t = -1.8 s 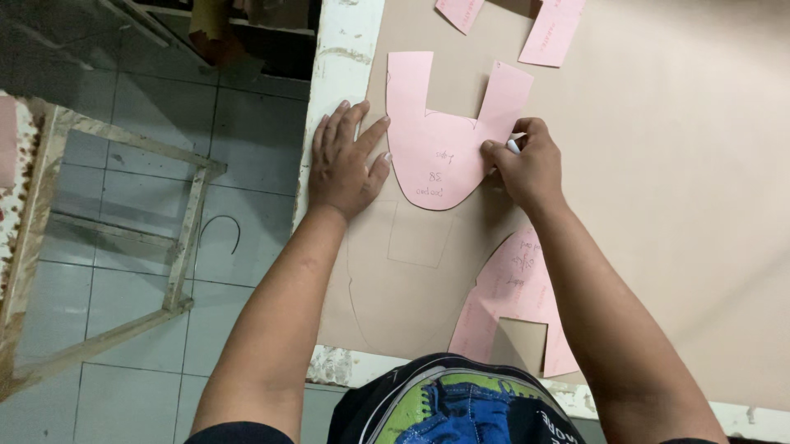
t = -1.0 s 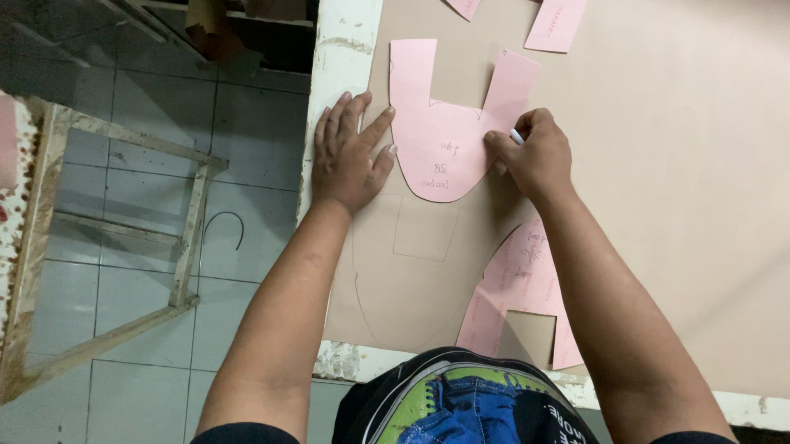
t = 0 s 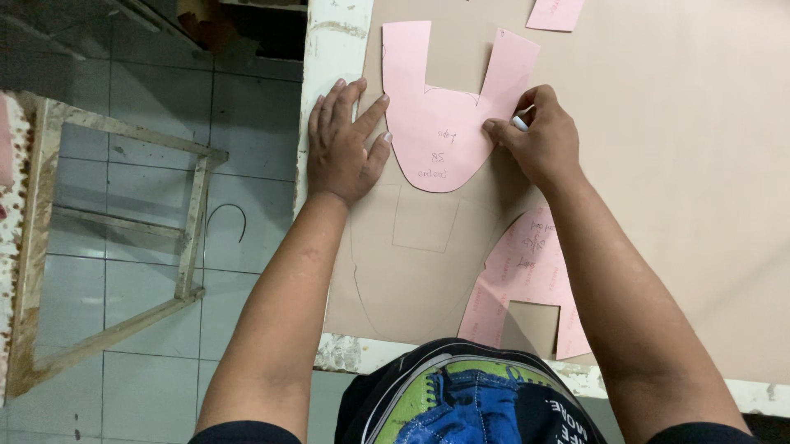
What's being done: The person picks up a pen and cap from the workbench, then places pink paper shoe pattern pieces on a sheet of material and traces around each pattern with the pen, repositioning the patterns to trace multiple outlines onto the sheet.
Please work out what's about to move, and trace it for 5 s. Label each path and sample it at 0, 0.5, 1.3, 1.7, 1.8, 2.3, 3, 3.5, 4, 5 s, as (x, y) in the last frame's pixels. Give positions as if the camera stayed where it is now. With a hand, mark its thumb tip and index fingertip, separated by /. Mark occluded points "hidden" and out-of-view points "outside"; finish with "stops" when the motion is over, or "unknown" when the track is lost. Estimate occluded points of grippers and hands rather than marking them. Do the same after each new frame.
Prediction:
white pen: (521, 122) (521, 124) (521, 121) (523, 121) (525, 121) (525, 122) hidden hidden hidden (579, 261)
left hand: (386, 139)/(387, 101) (386, 139)/(387, 103) (386, 140)/(383, 103) (385, 142)/(383, 104) (386, 142)/(385, 106) (386, 144)/(385, 106) (397, 144)/(383, 102) (400, 138)/(385, 98) (397, 141)/(382, 98) (405, 136)/(414, 102)
right hand: (487, 124)/(524, 108) (487, 125)/(527, 102) (488, 128)/(528, 78) (492, 125)/(529, 75) (495, 125)/(527, 74) (495, 127)/(525, 78) (713, 271)/(677, 236) (751, 338)/(757, 290) (727, 334)/(769, 283) (539, 276)/(591, 227)

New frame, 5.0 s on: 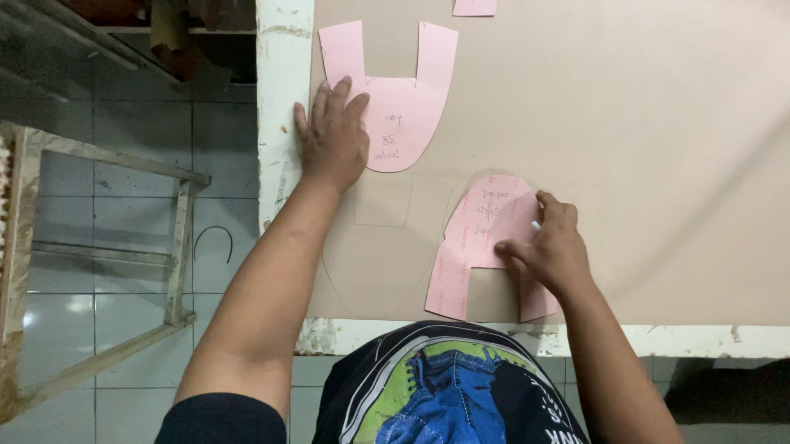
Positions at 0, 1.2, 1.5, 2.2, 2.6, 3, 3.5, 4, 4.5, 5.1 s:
pink U-shaped paper shoe pattern: (390, 106) (532, 196) stops
larger pink paper shoe pattern: (494, 242) (425, 114) (394, 102) stops
white pen: (536, 227) (483, 153) (458, 132) (454, 131) (453, 129) (473, 105) hidden hidden hidden hidden
left hand: (361, 127)/(365, 95) (381, 181)/(389, 163) (345, 145)/(326, 104) (350, 149)/(335, 108) stops
right hand: (500, 246)/(543, 194) (457, 151)/(462, 153) (431, 128)/(438, 135) (430, 133)/(447, 141) (429, 137)/(446, 149) (439, 120)/(472, 93) (447, 129)/(468, 71) (446, 135)/(468, 75) stops

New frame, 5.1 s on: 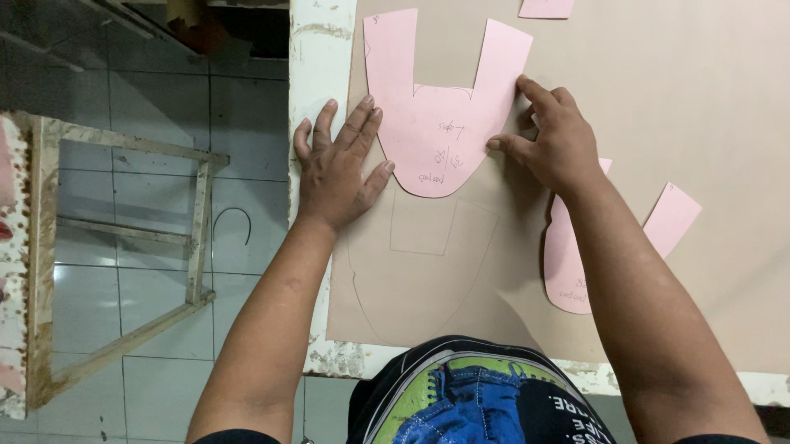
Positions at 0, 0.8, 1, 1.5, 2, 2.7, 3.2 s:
pink U-shaped paper shoe pattern: (600, 250) (600, 250) (600, 250) (600, 250) (600, 250) (641, 260) (694, 244)
pink shoe pattern with red print: (546, 9) (546, 9) (546, 9) outside outside (683, 24) (683, 24)
white pen: hidden hidden hidden (568, 4) (711, 53) hidden hidden
left hand: (390, 166)/(377, 113) (390, 168)/(377, 113) (404, 173)/(378, 114) (403, 176)/(393, 128) (404, 173)/(391, 127) (400, 168)/(387, 120) (401, 167)/(387, 118)
right hand: (488, 151)/(523, 81) (488, 150)/(523, 83) (489, 150)/(525, 84) (528, 16)/outside (678, 28)/(678, 28) (563, 281)/(594, 252) (614, 249)/(641, 232)

